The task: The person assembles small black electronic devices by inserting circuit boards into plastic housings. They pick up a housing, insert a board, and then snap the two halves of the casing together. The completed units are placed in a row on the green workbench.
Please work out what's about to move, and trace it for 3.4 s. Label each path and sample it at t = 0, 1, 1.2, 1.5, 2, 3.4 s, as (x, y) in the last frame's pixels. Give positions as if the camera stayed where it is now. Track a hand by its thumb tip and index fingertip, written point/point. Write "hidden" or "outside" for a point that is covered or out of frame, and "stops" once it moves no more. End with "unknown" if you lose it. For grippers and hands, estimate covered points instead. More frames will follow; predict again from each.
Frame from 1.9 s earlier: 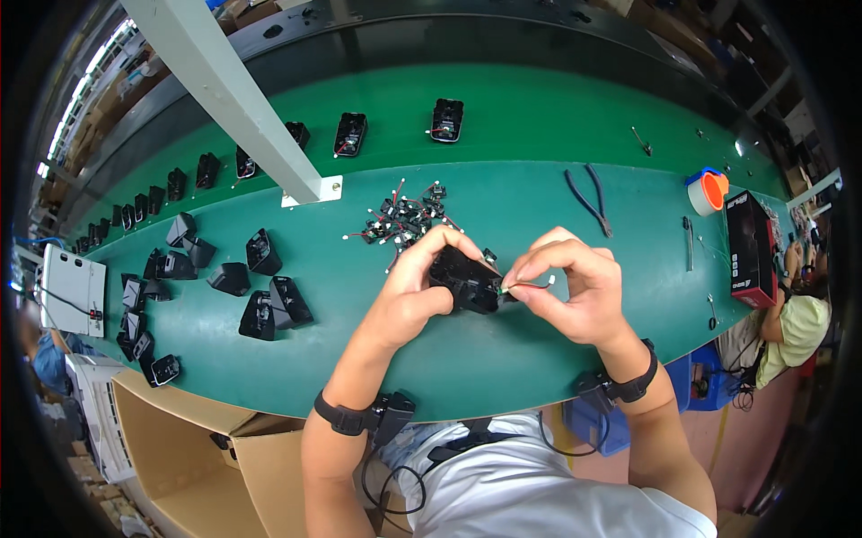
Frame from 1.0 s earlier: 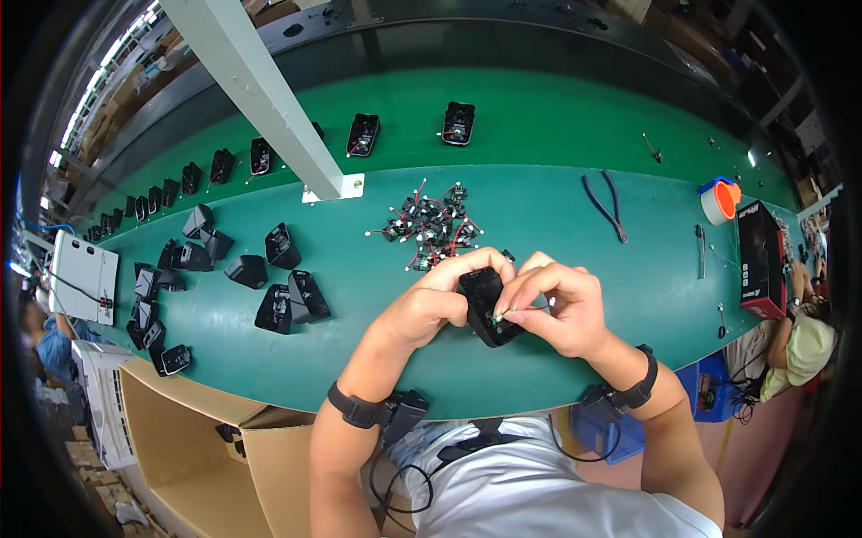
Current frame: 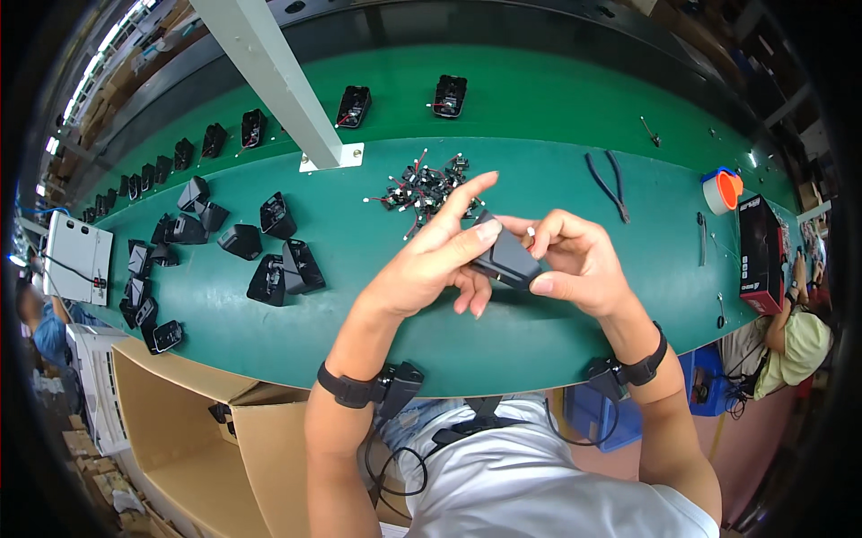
black plastic housing: (505, 256) (533, 95) (524, 96) stops
black plastic housing: (302, 266) (302, 266) (302, 266) (309, 267) (486, 205) (528, 243)
small circuit board with red wire: (655, 137) (655, 137) (655, 137) (656, 137) (596, 200) (562, 222)
left hand: (486, 223)/(498, 193) (324, 288)/(282, 245) (314, 290)/(272, 246) (333, 280)/(291, 234) (505, 251)/(500, 163) (536, 270)/(521, 243)
right hand: (531, 284)/(534, 253) (521, 121)/(528, 108) (540, 113)/(546, 99) (639, 144)/(646, 135) (560, 189)/(554, 176) (536, 234)/(548, 233)

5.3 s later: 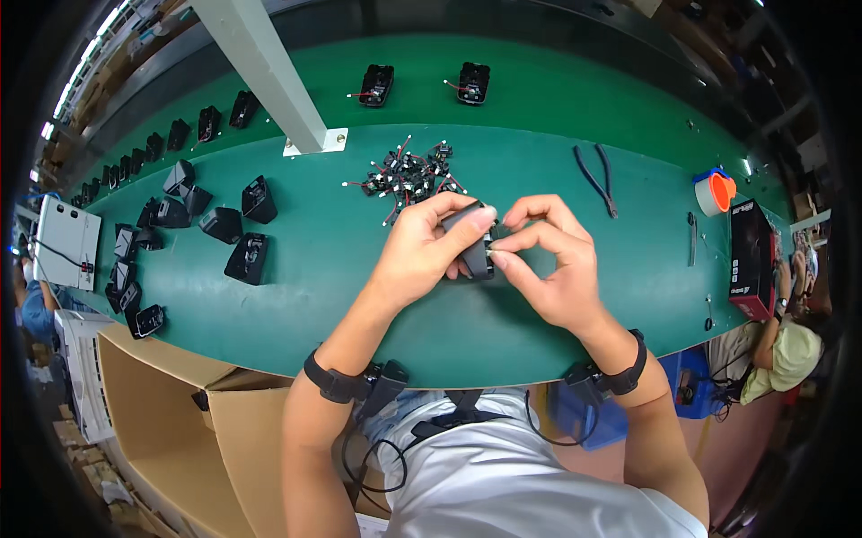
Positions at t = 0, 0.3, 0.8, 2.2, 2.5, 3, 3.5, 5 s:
black plastic housing: (471, 242) (484, 239) (486, 240) (485, 89) stops
black plastic housing: (246, 258) (246, 258) (246, 258) (281, 276) (281, 278) (282, 276) (287, 271) (423, 200)
small circuit board with red wire: (690, 124) (690, 124) (690, 124) (690, 124) (690, 124) (690, 124) (663, 105) (496, 191)
left hand: (484, 209)/(485, 216) (482, 205)/(494, 203) (485, 208)/(476, 204) (292, 283)/(277, 277) (293, 283)/(279, 274) (295, 283)/(281, 271) (297, 276)/(284, 266) (442, 230)/(427, 166)
right hand: (497, 257)/(500, 248) (500, 256)/(505, 247) (497, 286)/(495, 270) (617, 128)/(632, 112) (643, 125)/(671, 121) (648, 126)/(668, 125) (656, 110)/(658, 109) (508, 198)/(507, 184)

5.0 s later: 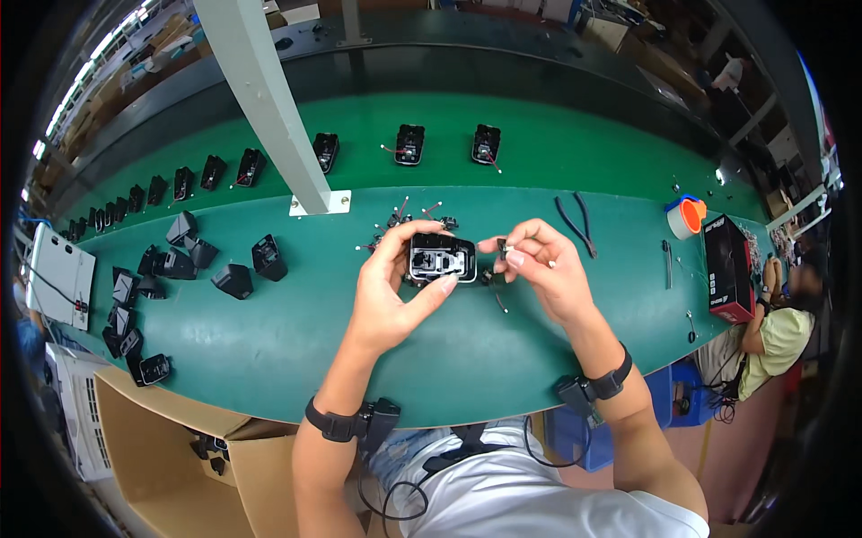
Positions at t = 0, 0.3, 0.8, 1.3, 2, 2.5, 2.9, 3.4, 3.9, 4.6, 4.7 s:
black plastic housing: (442, 258) (475, 267) (495, 270) (500, 288) (482, 271) (463, 295) (535, 141) (521, 156) stops
black plastic housing: (268, 258) (268, 258) (268, 258) (268, 258) (268, 258) (268, 258) (268, 258) (268, 258) (284, 232) (473, 277) (472, 278)
small circuit board with red wire: (502, 247) (501, 275) (490, 298) (488, 308) (478, 290) hidden hidden hidden hidden hidden hidden
small circuit board with red wire: (490, 277) (490, 277) (490, 277) (490, 277) (490, 277) (490, 277) (490, 277) (490, 277) (502, 273) (509, 278) (497, 280)
left hand: (454, 283)/(438, 227) (469, 302)/(463, 238) (470, 291)/(468, 245) (463, 278)/(484, 261) (460, 260)/(453, 232) (453, 259)/(449, 233) (308, 231)/(274, 211) (295, 248)/(263, 227) (300, 228)/(282, 214) (480, 312)/(477, 243) (478, 313)/(470, 242)
right hand: (508, 251)/(506, 238) (504, 281)/(503, 272) (489, 301)/(493, 289) (489, 312)/(495, 303) (479, 323)/(471, 301) (488, 314)/(475, 301) (528, 166)/(529, 151) (510, 276)/(491, 261) (512, 278)/(504, 273) (513, 279)/(511, 271) (503, 282)/(503, 272)

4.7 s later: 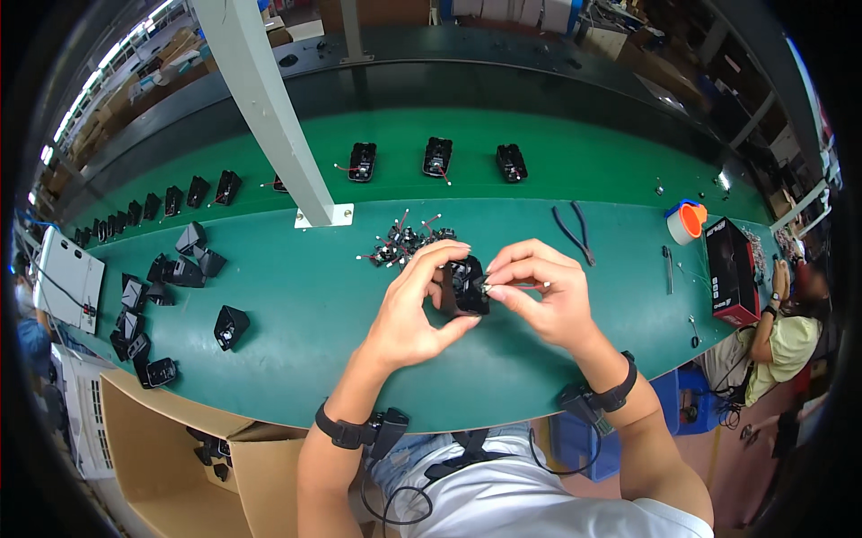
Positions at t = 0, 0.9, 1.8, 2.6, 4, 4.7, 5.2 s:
black plastic housing: (463, 286) (476, 285) (474, 283) (543, 153) (526, 157) stops
black plastic housing: (230, 327) (230, 327) (230, 327) (230, 327) (463, 278) (478, 271) (503, 291)
small circuit board with red wire: (485, 286) (484, 306) (479, 310) hidden hidden hidden hidden
small circuit board with red wire: hidden hidden hidden hidden (507, 263) (509, 269) (500, 282)
left hand: (471, 321)/(462, 251) (456, 278)/(469, 258) (459, 275)/(461, 250) (256, 317)/(222, 296) (469, 302)/(477, 251) (482, 304)/(479, 232) (510, 317)/(505, 246)
right hand: (494, 290)/(493, 280) (492, 311)/(499, 299) (477, 328)/(474, 302) (546, 176)/(543, 162) (513, 258)/(502, 249) (516, 274)/(518, 269) (504, 291)/(511, 281)

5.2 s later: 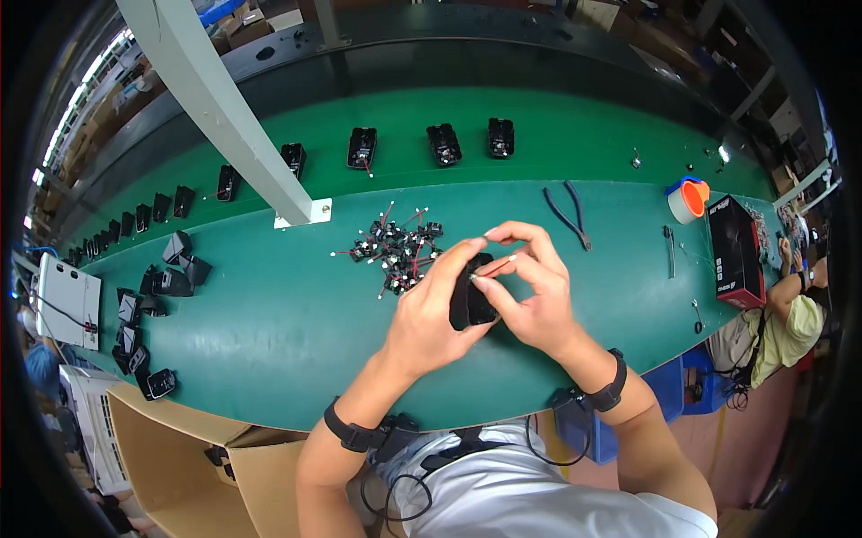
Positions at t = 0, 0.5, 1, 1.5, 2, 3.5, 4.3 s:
black plastic housing: (473, 292) (478, 311) (466, 287) (467, 286) (464, 286) (497, 137) (491, 132)
black plastic housing: (197, 272) (197, 272) (197, 272) (197, 272) (197, 272) (197, 272) (232, 246)
small circuit board with red wire: (636, 161) (636, 161) (636, 161) (636, 161) (636, 161) (636, 161) (544, 190)
left hand: (491, 312)/(478, 238) (502, 330)/(504, 260) (489, 308)/(479, 250) (445, 257)/(465, 265) (438, 241)/(456, 263) (280, 233)/(278, 220) (239, 251)/(218, 249)
right hand: (482, 285)/(488, 274) (485, 289)/(495, 256) (478, 280)/(475, 254) (473, 317)/(469, 287) (483, 292)/(472, 300) (505, 153)/(511, 133) (545, 185)/(543, 173)

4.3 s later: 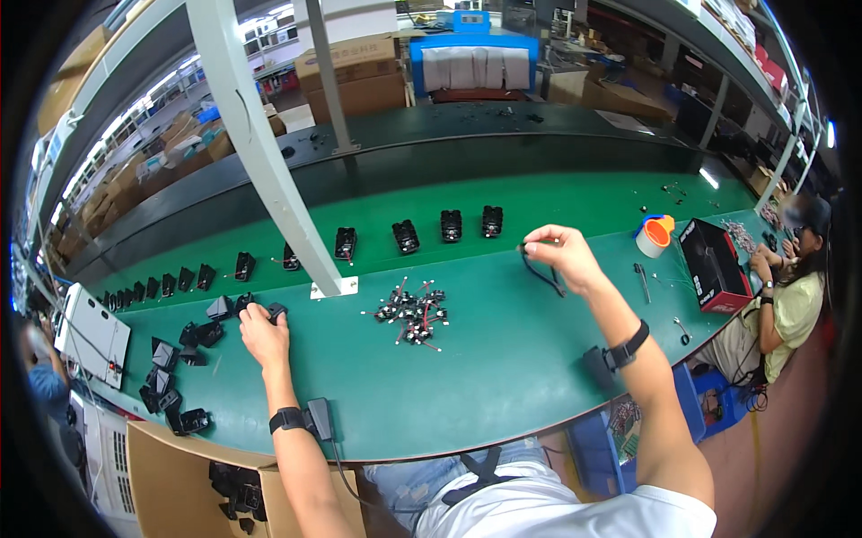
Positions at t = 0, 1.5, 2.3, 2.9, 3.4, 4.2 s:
black plastic housing: (275, 313) (451, 334) (443, 333) (448, 325) (439, 323) (446, 319)
small circuit board with red wire: (523, 249) (454, 336) (451, 343) hidden hidden hidden
left hand: (281, 319)/(263, 314) (435, 311)/(451, 338) (428, 299)/(446, 328) (437, 304)/(442, 303) (431, 298)/(444, 301) (431, 299)/(449, 299)
right hand: (528, 250)/(526, 241) (467, 344)/(469, 337) (458, 361)/(450, 336) (469, 354)/(457, 337) (458, 344)/(450, 332) (471, 342)/(463, 329)

